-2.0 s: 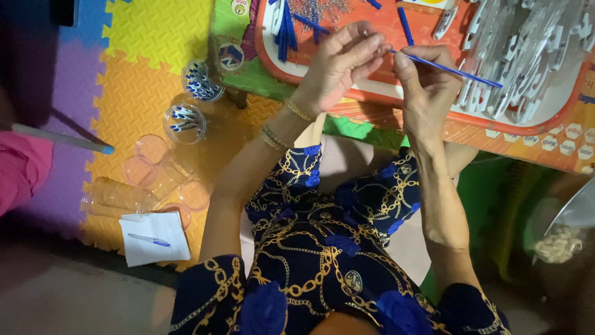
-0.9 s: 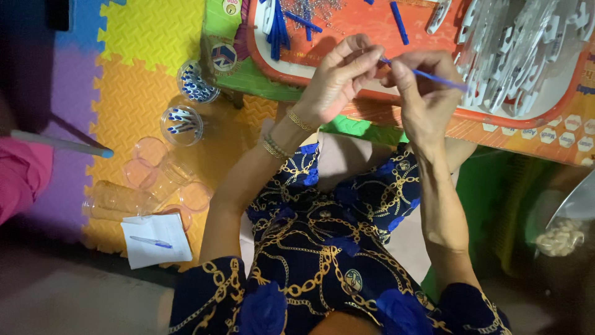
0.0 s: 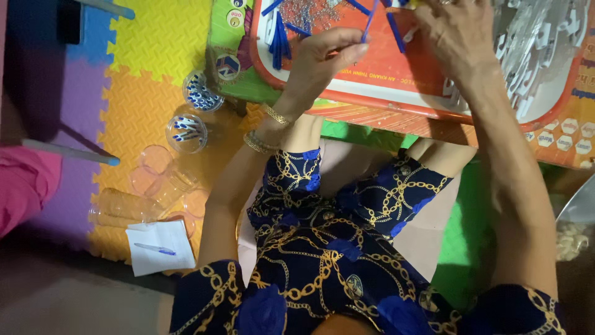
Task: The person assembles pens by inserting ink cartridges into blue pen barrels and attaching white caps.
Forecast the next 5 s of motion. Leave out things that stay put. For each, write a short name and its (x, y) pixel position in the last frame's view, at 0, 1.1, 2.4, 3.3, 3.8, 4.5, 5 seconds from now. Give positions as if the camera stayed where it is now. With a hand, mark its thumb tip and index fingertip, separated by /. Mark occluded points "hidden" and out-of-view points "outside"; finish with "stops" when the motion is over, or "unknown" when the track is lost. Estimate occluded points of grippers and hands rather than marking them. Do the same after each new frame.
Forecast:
clear pen barrel with white clip: hidden (378, 36) (364, 53) (387, 75) stops
blue plastic pen tube: (396, 33) hidden (405, 59) (457, 55) (443, 62) (435, 67) (414, 69)
left hand: (363, 48)/(369, 41) (382, 32)/(387, 13) (394, 60)/(359, 72) (395, 82)/(408, 64) (390, 91)/(402, 66) (387, 91)/(396, 71) (391, 88)/(398, 69)
right hand: (432, 18)/outside (379, 39)/(383, 28) (415, 65)/(415, 63) (451, 48)/(470, 33) (441, 53)/(467, 43) (440, 53)/(460, 55) (418, 72)/(420, 68)

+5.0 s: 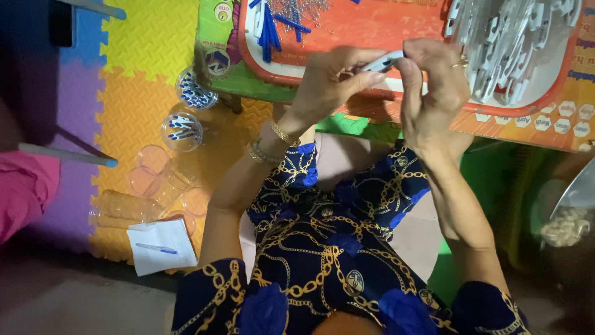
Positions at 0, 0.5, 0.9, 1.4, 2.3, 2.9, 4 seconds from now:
clear pen barrel with white clip: (376, 65) (374, 70) (374, 75) (375, 73) (369, 75) (375, 78) (377, 84)
blue plastic pen tube: (403, 54) (400, 58) (400, 66) hidden hidden (411, 64) (409, 76)
left hand: (381, 76)/(387, 55) (371, 85)/(385, 55) (375, 86)/(378, 66) (374, 89)/(378, 66) (368, 83)/(372, 69) (365, 92)/(370, 70) (368, 96)/(374, 82)
right hand: (407, 56)/(409, 53) (410, 51)/(408, 48) (406, 59)/(409, 59) (402, 54)/(425, 44) (399, 62)/(418, 55) (423, 54)/(459, 51) (415, 69)/(443, 56)

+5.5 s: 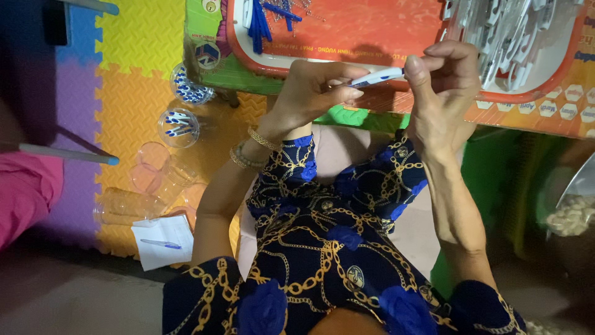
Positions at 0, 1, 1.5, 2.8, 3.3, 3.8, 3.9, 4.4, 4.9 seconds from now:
clear pen barrel with white clip: (372, 78) (363, 82) (367, 85) (372, 90) (375, 86) (378, 81) (377, 82) (379, 86) (383, 86)
blue plastic pen tube: (403, 72) (417, 72) (410, 79) hidden hidden (422, 75) (426, 74) (415, 80) (414, 80)
left hand: (360, 91)/(368, 76) (349, 94)/(356, 75) (353, 97)/(361, 79) (363, 99)/(374, 87) (362, 99)/(371, 78) (363, 93)/(374, 75) (362, 96)/(371, 74) (366, 97)/(376, 84) (370, 97)/(379, 83)
right hand: (412, 58)/(432, 53) (449, 63)/(485, 57) (428, 66)/(449, 67) (408, 84)/(410, 85) (410, 86)/(408, 80) (442, 67)/(479, 66) (449, 63)/(489, 66) (428, 80)/(452, 82) (422, 75)/(452, 68)

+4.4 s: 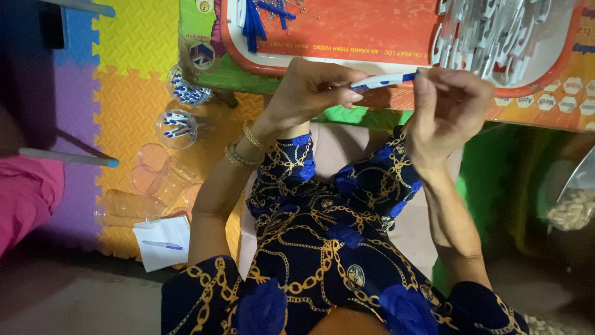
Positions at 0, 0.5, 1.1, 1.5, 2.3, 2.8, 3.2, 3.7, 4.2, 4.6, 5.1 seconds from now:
blue plastic pen tube: (409, 76) (408, 77) (424, 76) (427, 75) (436, 72) (431, 74) (435, 74) (437, 75) (428, 77) (426, 81) (421, 82)
right hand: (422, 76)/(446, 77) (416, 72)/(446, 64) (447, 64)/(484, 72) (447, 63)/(484, 74) (472, 62)/(521, 64) (472, 62)/(512, 65) (478, 59)/(516, 63) (478, 64)/(521, 60) (465, 70)/(516, 59) (456, 72)/(505, 63) (444, 76)/(484, 72)

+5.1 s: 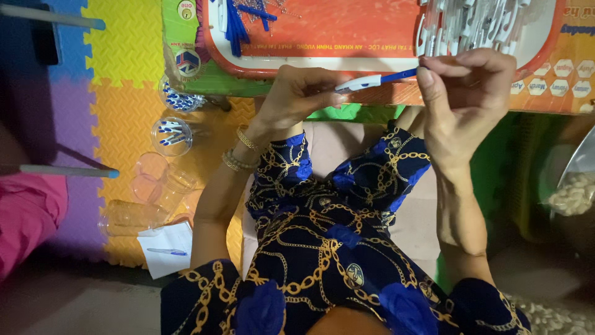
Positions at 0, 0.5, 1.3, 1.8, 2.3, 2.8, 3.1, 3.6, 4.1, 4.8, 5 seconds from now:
clear pen barrel with white clip: (355, 84) (354, 87) (357, 66) (366, 65) (362, 71) (364, 73) (363, 73) (364, 76) (359, 80) (365, 82) (366, 85)
blue plastic pen tube: (400, 75) hidden hidden (397, 49) (396, 55) (395, 61) (391, 60) (392, 66) (398, 69) (398, 74) (395, 78)
left hand: (341, 100)/(348, 77) (344, 102)/(350, 81) (352, 86)/(359, 69) (359, 86)/(365, 63) (353, 89)/(364, 71) (354, 89)/(361, 72) (356, 88)/(362, 71) (354, 91)/(360, 74) (347, 94)/(357, 81) (353, 96)/(363, 77) (354, 96)/(363, 80)
right hand: (422, 67)/(461, 61) (390, 85)/(390, 85) (378, 75)/(389, 58) (409, 39)/(440, 36) (397, 61)/(403, 63) (403, 50)/(426, 46) (401, 57)/(405, 51) (395, 59)/(413, 49) (419, 59)/(448, 57) (412, 62)/(438, 65) (405, 73)/(424, 73)

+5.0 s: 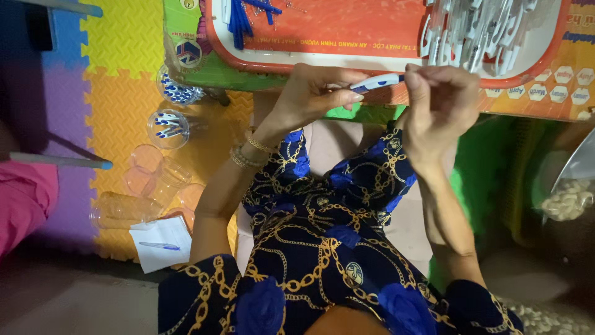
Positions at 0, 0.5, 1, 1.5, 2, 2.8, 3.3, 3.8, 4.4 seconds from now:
clear pen barrel with white clip: (372, 84) (377, 79) (386, 83) (371, 77) (186, 20) hidden hidden hidden hidden
blue plastic pen tube: (402, 78) (412, 71) (421, 75) (400, 66) hidden hidden hidden hidden hidden
left hand: (359, 95)/(369, 79) (366, 96)/(377, 72) (372, 97)/(380, 84) (355, 86)/(373, 71) (192, 30)/(195, 13) (154, 94)/(157, 96) (166, 114)/(160, 103) (195, 115)/(188, 100) outside
right hand: (413, 73)/(432, 74) (425, 62)/(451, 58) (430, 73)/(447, 72) (419, 87)/(428, 64) (349, 61)/(353, 42) outside outside outside outside

